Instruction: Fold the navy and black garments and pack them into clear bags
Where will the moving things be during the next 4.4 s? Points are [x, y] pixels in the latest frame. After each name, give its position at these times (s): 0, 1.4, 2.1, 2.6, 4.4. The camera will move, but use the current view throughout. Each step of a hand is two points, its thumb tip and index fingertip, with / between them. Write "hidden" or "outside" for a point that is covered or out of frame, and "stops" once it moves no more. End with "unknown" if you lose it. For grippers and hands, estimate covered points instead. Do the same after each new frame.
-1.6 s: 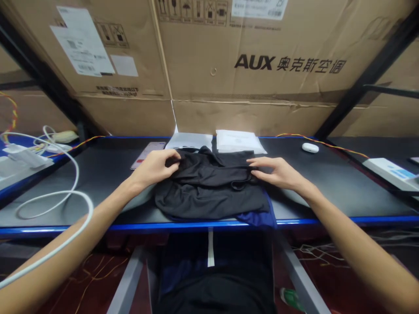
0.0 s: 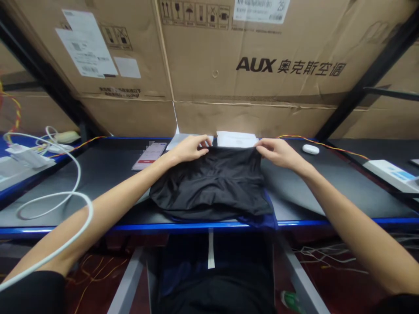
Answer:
black garment: [215, 176] [205, 193] stops
clear plastic bag: [183, 140] [183, 140] [183, 140] [183, 140] [220, 160]
left hand: [208, 151]/[210, 147] [210, 187]/[216, 168] unknown
right hand: [257, 149]/[254, 153] [228, 192]/[219, 169] [228, 190]/[219, 169] unknown

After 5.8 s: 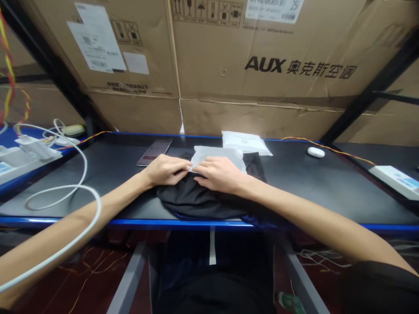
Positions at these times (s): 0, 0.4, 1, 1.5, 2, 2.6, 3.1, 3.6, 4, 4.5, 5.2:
clear plastic bag: [219, 156] [219, 157] [216, 159] [215, 159] [218, 156] [220, 156] [220, 156] [221, 157] [227, 158] [221, 156] [228, 146]
black garment: hidden hidden hidden hidden [218, 166] [223, 168] [225, 170] [222, 170] [218, 162] [218, 180] [218, 191]
left hand: [187, 171]/[191, 171] [187, 169]/[191, 170] [186, 166]/[190, 169] [180, 158]/[187, 162] [201, 172]/[210, 169] [226, 173]/[226, 159] [218, 176]/[226, 173] [212, 172]/[220, 170] [207, 161]/[211, 161] [208, 183]/[215, 178] [198, 196]/[221, 196]
right hand: [196, 180]/[196, 174] [199, 173]/[197, 174] [230, 176]/[231, 181] [238, 176]/[243, 181] [238, 174]/[241, 177] [241, 177]/[237, 178] [245, 176]/[239, 178] [243, 174]/[240, 177] [241, 174]/[240, 177] [240, 173]/[240, 175] [255, 159]/[240, 157]

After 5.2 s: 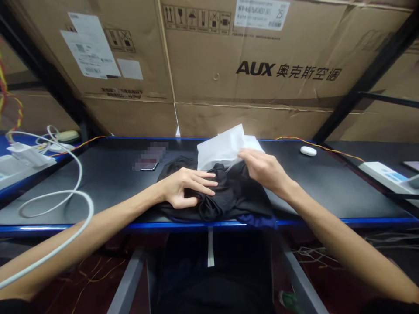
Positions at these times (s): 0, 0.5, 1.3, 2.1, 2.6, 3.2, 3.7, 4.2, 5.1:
clear plastic bag: [221, 148] [236, 143] stops
black garment: [213, 192] [208, 191] [233, 175] [237, 164] [244, 169] [222, 164] [221, 172] [215, 170] [213, 172]
left hand: [193, 198]/[216, 197] [190, 195]/[220, 184] [220, 179]/[230, 164] [230, 165]/[229, 155] [253, 174]/[245, 171] [211, 153]/[213, 142] [214, 169]/[208, 164] [195, 155]/[193, 152] [187, 170]/[192, 162]
right hand: [248, 160]/[234, 158] [258, 149]/[252, 149] [250, 176]/[242, 168] [257, 176]/[247, 166] [259, 170]/[249, 166] [252, 178]/[245, 168] [252, 179]/[245, 169] [252, 179]/[245, 168] [246, 186]/[244, 183]

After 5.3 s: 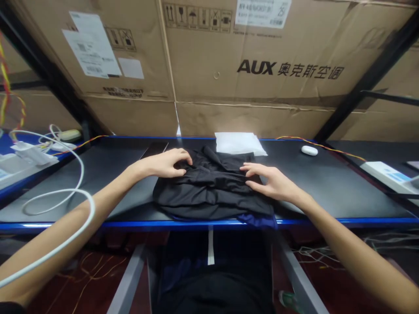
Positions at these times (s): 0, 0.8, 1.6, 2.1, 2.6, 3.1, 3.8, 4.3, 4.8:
black garment: [215, 171] [214, 181] stops
left hand: [185, 171]/[191, 166] [203, 155]/[206, 150] [212, 158]/[213, 154] unknown
right hand: [248, 183]/[245, 181] [251, 173]/[249, 166] [245, 151]/[243, 148] [225, 186]/[221, 163] stops

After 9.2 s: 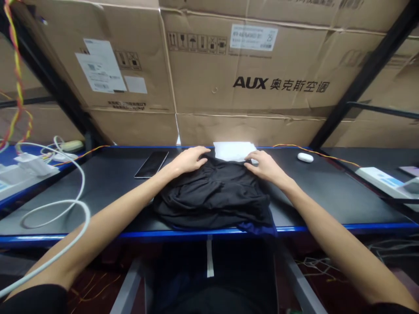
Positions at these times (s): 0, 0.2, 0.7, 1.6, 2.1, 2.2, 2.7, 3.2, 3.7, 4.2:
black garment: [216, 187] [217, 186] [216, 189] [215, 191] [216, 182] [216, 182] [212, 178] [208, 175] [222, 178] [222, 177]
left hand: [206, 160]/[211, 152] [206, 159]/[208, 159] [199, 173]/[201, 174] [179, 206]/[179, 199] [190, 169]/[185, 171] [190, 171]/[184, 172] [181, 169]/[173, 162] [177, 165]/[167, 165] [212, 170]/[211, 168] [209, 169]/[200, 174]
right hand: [246, 164]/[242, 162] [250, 164]/[245, 164] [253, 177]/[245, 178] [260, 211]/[258, 204] [253, 178]/[256, 177] [252, 179]/[256, 177] [245, 175]/[245, 172] [233, 192]/[224, 182] [243, 184]/[237, 177] [246, 185]/[240, 176]

